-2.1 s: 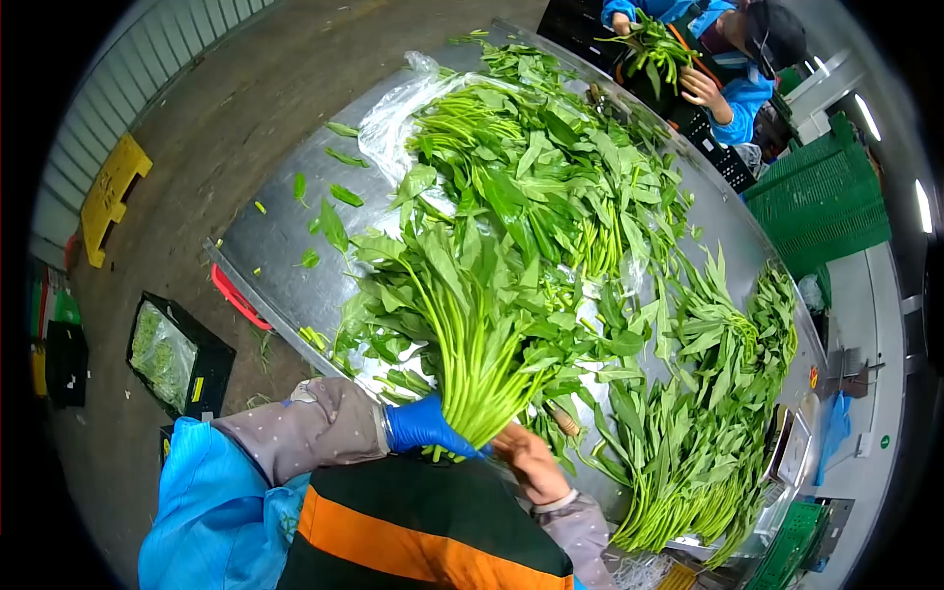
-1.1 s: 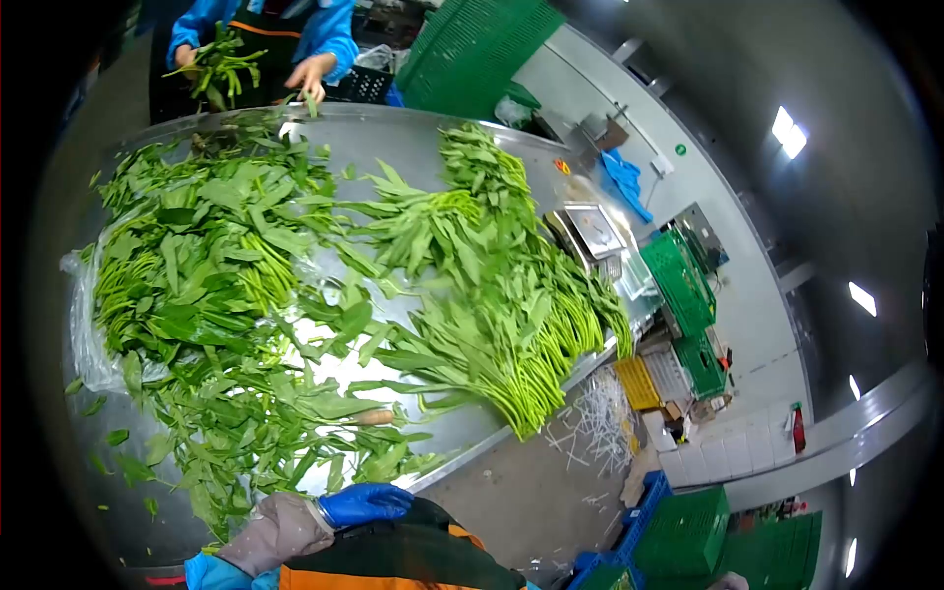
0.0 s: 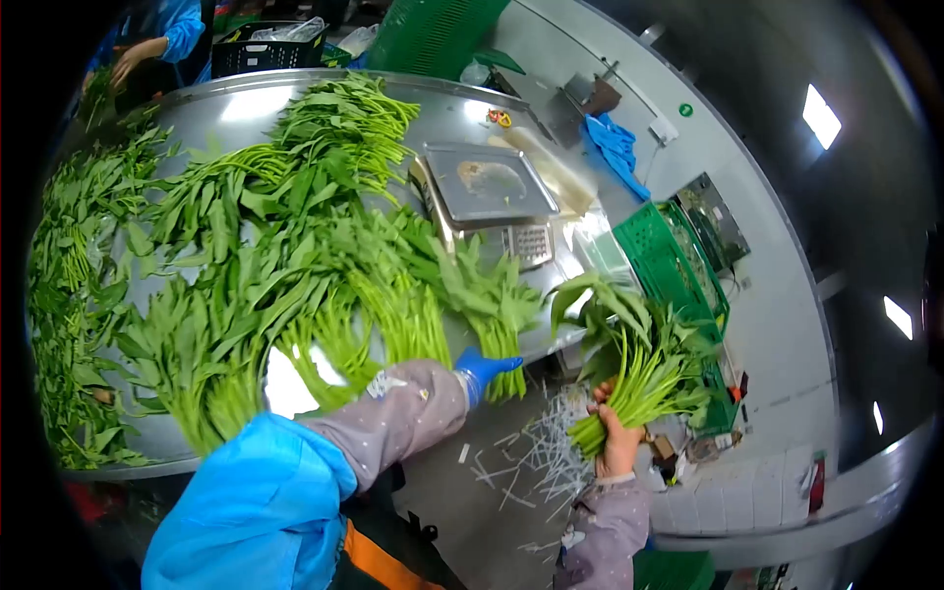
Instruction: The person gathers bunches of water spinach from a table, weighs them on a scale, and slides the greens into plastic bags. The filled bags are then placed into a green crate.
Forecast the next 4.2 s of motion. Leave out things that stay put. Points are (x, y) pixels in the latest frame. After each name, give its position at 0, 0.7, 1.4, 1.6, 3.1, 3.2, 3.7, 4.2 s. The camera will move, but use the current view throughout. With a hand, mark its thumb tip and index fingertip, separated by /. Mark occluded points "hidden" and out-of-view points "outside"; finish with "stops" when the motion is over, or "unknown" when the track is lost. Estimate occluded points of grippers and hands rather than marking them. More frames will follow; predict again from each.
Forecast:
large bunch of water spinach: (643, 369) (584, 141) (492, 169) stops
small bunch of water spinach: (494, 313) (504, 162) hidden hidden hidden hidden hidden hidden
single water spinach stalk: hidden hidden hidden hidden (437, 292) (434, 281) (528, 107) hidden
brown-stained translucent wrapping sheet: (553, 171) (553, 171) (553, 171) (541, 167) (599, 234) stops
left hand: (523, 357)/(503, 351) (581, 174)/(561, 159) (481, 187)/(457, 195) (515, 274)/(504, 273) (441, 345)/(422, 333) (453, 337)/(424, 312) (481, 262)/(448, 241) (505, 153)/(486, 165)
right hand: (603, 407)/(616, 389) (580, 204)/(574, 186) (563, 177)/(553, 186) (567, 192)/(569, 179) (444, 334)/(448, 340) (453, 334)/(454, 338) (526, 155)/(527, 159) (550, 170)/(542, 183)

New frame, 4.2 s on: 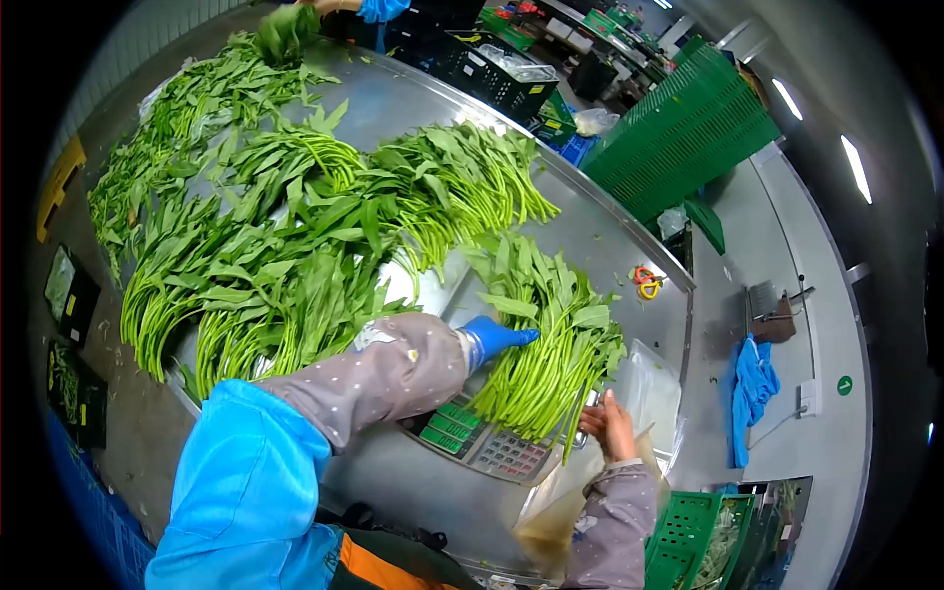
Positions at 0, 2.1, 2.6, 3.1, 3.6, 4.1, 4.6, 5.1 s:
large bunch of water spinach: (549, 342) (593, 478) (611, 492) (590, 573) (586, 572) (583, 571) (615, 558) hidden
brown-stained translucent wrapping sheet: (568, 513) (594, 530) (589, 547) (545, 580) (566, 571) (582, 564) (617, 553) hidden
clear plastic bag: hidden hidden hidden (608, 476) (608, 476) (608, 476) (588, 455) (592, 456)
left hand: (540, 333)/(522, 330) (571, 483)/(574, 455) (611, 455)/(601, 453) (610, 550)/(618, 543) unknown
right hand: (610, 392)/(595, 399) (614, 563)/(610, 551) (624, 549)/(621, 544) outside unknown

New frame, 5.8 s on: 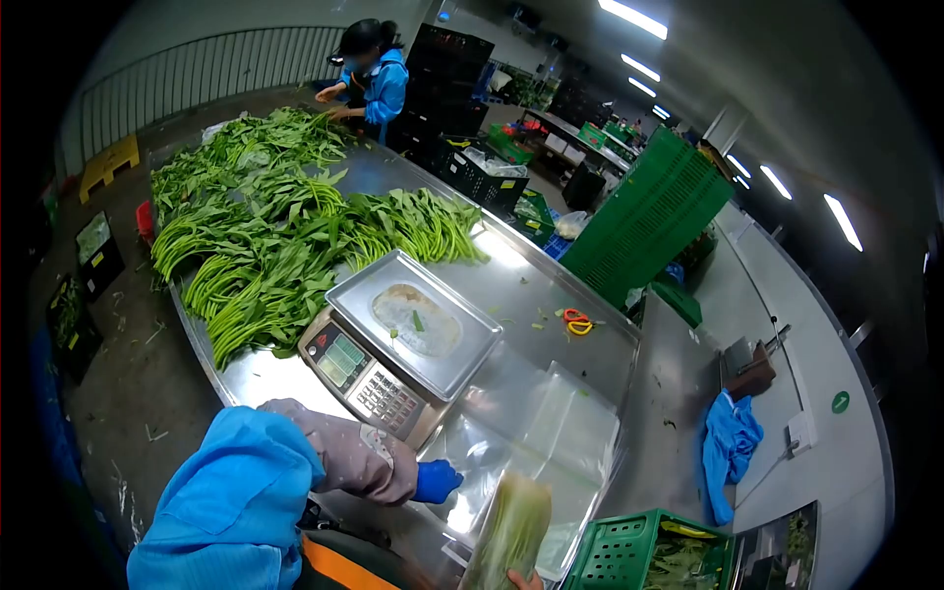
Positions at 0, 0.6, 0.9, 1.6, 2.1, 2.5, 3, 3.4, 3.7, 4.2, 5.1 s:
large bunch of water spinach: hidden (574, 576) (550, 566) (473, 529) (413, 533) (431, 515) (456, 488) (473, 475) (426, 494) (430, 503) (407, 526)
brown-stained translucent wrapping sheet: hidden (588, 562) (563, 556) (488, 531) (445, 512) (484, 495) (538, 468) (583, 450) (701, 405) (568, 407) (568, 407)
clear plastic bag: (487, 450) (523, 475) (515, 475) (484, 476) (428, 513) (431, 502) (436, 482) (446, 465) (427, 478) (415, 501) (418, 531)
left hand: (445, 491)/(450, 485) (486, 513)/(506, 496) unknown

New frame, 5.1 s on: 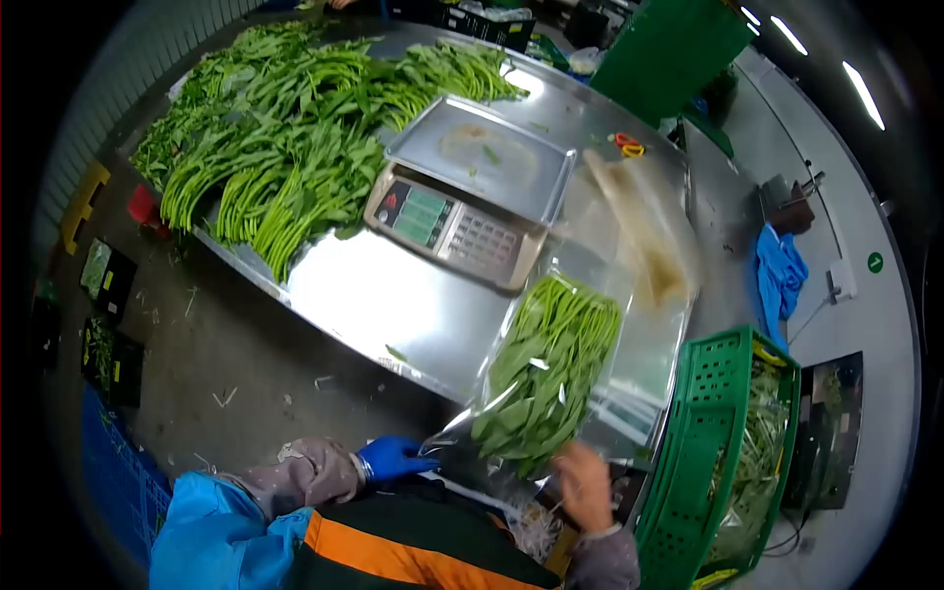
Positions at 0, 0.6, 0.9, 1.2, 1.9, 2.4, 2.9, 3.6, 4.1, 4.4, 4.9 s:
large bunch of water spinach: (549, 369) (519, 385) (517, 399) (517, 399) (522, 406) (632, 320) (555, 380) (610, 416) (779, 452) (789, 403) (777, 394)
clear plastic bag: (543, 376) (513, 400) (508, 413) (506, 419) (515, 416) (649, 354) (555, 387) (632, 441) (783, 455) (794, 404) (776, 394)
left hand: (436, 462)/(427, 447) (423, 503)/(425, 498) (418, 497)/(418, 491) (405, 473)/(415, 453) (415, 458)/(427, 452) (665, 108)/(657, 117) (486, 358)/(473, 359) (580, 424)/(628, 414) (774, 345)/(800, 296) (682, 396)/(699, 351) (759, 432)/(767, 396)
right hand: (563, 474)/(557, 460) (492, 406)/(504, 377) (414, 498)/(417, 485) (414, 498)/(413, 495) (547, 510)/(549, 503) (843, 334)/(833, 327) (632, 440)/(625, 451) (576, 474)/(640, 432) (791, 477)/(791, 467) (814, 420)/(801, 419) (786, 425)/(790, 421)

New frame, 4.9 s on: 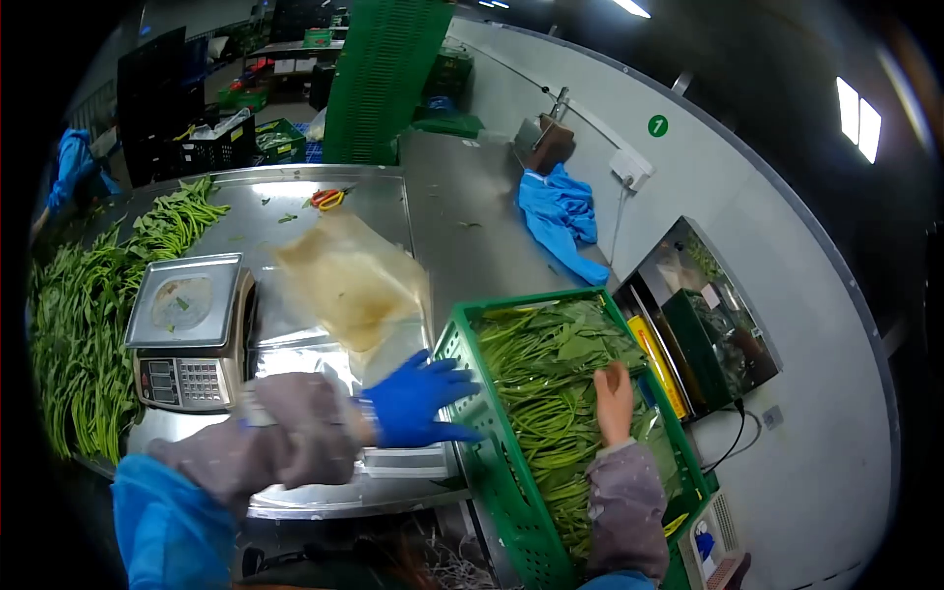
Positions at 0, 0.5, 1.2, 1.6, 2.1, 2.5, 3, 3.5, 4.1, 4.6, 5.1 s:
large bunch of water spinach: (558, 347) (544, 350) (558, 357) (568, 337) (529, 274) (283, 422) (221, 495) (240, 488) (237, 491) (250, 491) (236, 499)
clear plastic bag: (558, 347) (544, 350) (559, 358) (573, 337) (480, 288) (248, 439) (226, 497) (253, 492) (243, 493) (276, 499) (243, 508)
left hand: (471, 439)/(475, 385) (541, 457)/(520, 433) (343, 523)/(344, 515) (330, 530)/(336, 519) (353, 495)/(324, 386) (207, 484)/(204, 451) (215, 531)/(221, 499) (242, 475)/(232, 445) (247, 482)/(240, 453) (221, 516)/(205, 477) (195, 467)/(213, 448)
right hand: (593, 371)/(604, 359) (565, 345)/(582, 330) (646, 379)/(638, 386) (658, 310)/(656, 315) (721, 99)/(686, 96) (379, 419)/(361, 394) (357, 452)/(358, 453) (281, 451)/(291, 449) (315, 457)/(319, 453) (422, 551)/(403, 526) (381, 576)/(395, 578)

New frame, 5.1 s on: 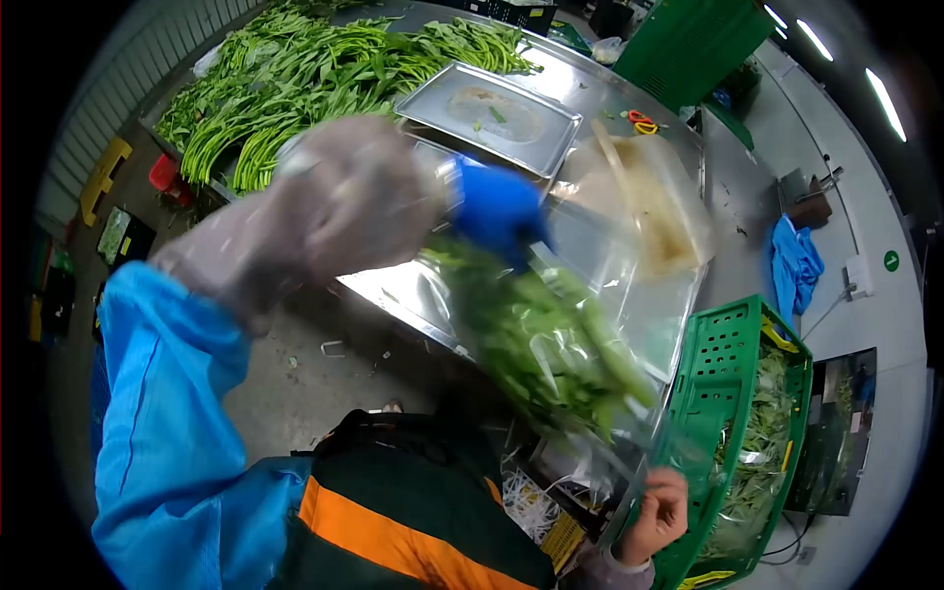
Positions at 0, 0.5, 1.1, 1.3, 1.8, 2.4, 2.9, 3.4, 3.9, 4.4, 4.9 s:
large bunch of water spinach: (538, 336) (555, 340) (541, 337) (540, 343) (542, 355) (528, 346) (517, 321) (532, 334) (543, 333) stops
clear plastic bag: (546, 351) (563, 355) (545, 349) (544, 356) (546, 370) (536, 359) (524, 337) (542, 354) (559, 356) (553, 349) (555, 347)
left hand: (512, 274)/(553, 269) (626, 506)/(638, 472) (624, 516)/(626, 507) (629, 512)/(631, 501) (598, 538)/(614, 525) (612, 560)/(631, 539) (574, 475)/(595, 451) (502, 264)/(506, 240) (509, 272)/(506, 266) (507, 277)/(504, 270) (511, 281)/(504, 268)
right hand: (645, 484)/(652, 491) (663, 478)/(658, 476) (589, 460)/(600, 443) (589, 469)/(600, 451) (591, 516)/(606, 497) (540, 374)/(533, 342) (509, 333)/(519, 322) (552, 320)/(551, 318) (535, 322)/(529, 311) (520, 314)/(524, 308) (519, 310)/(520, 305)

